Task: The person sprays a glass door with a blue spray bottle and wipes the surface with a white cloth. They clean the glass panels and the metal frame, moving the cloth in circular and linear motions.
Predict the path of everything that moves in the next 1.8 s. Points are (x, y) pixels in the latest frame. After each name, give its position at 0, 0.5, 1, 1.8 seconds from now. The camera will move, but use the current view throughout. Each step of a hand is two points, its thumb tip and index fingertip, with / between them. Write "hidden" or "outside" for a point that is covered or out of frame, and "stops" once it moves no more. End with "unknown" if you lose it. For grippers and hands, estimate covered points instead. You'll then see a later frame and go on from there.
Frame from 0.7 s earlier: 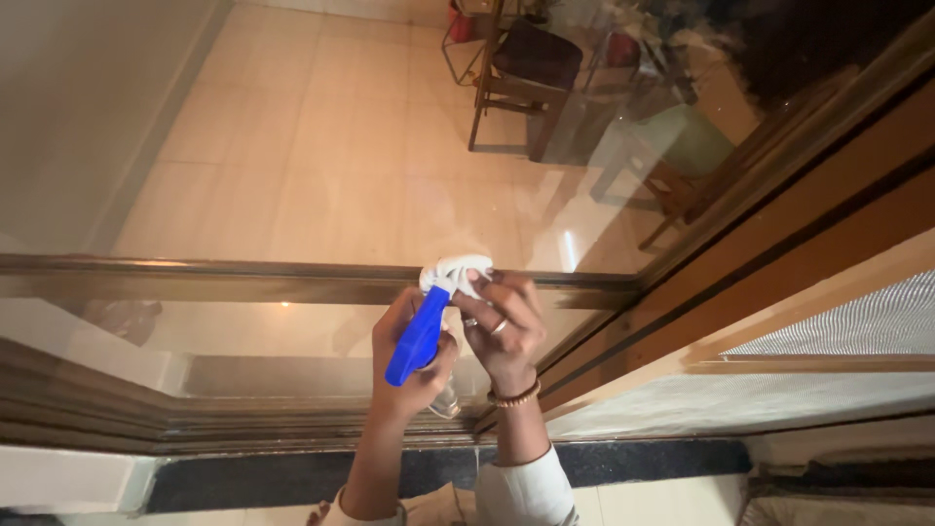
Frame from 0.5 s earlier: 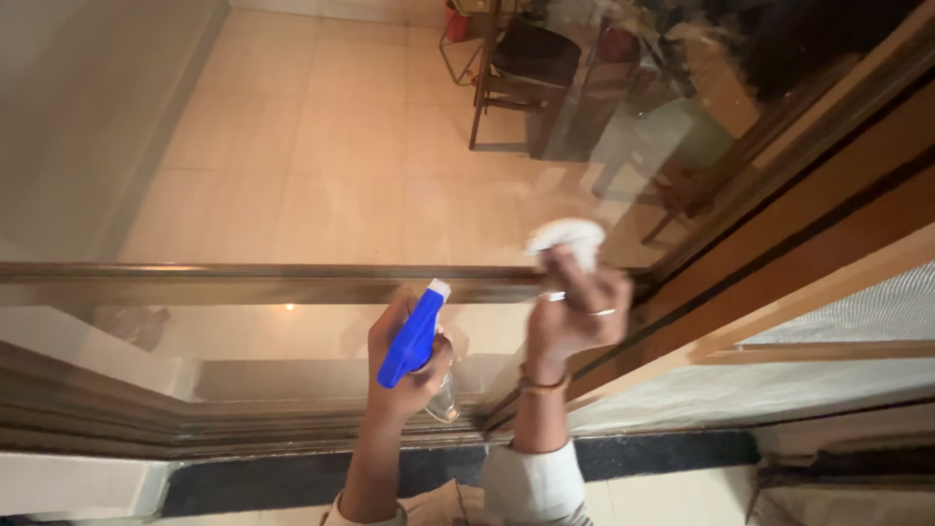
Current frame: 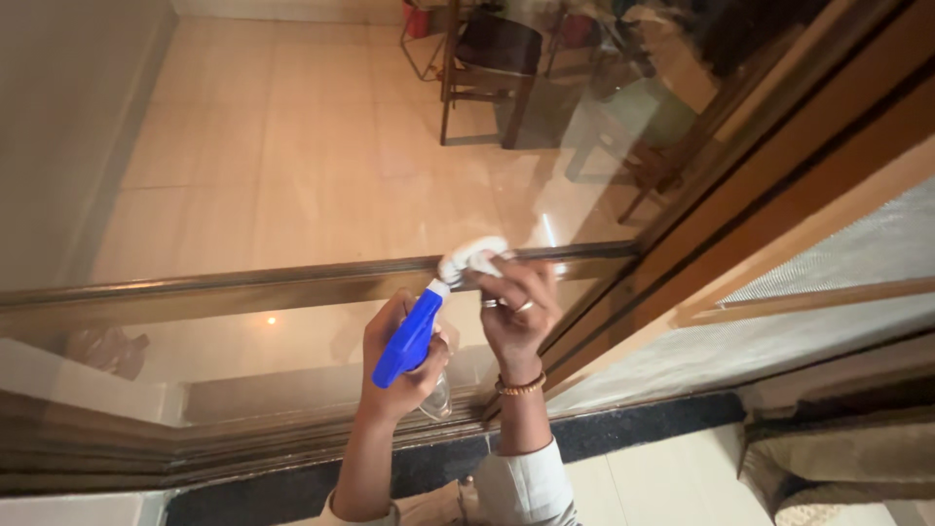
spray bottle with blue trigger head: (412, 342) (389, 364) (407, 355) (456, 340)
white cloth: (473, 259) (558, 264) (606, 216) (538, 238)
left hand: (440, 338)/(429, 331) (426, 352)/(412, 343) (442, 345)/(429, 335) (487, 330)/(480, 317)
right hand: (481, 275)/(480, 272) (522, 271)/(538, 266) (581, 226)/(595, 221) (534, 252)/(539, 241)

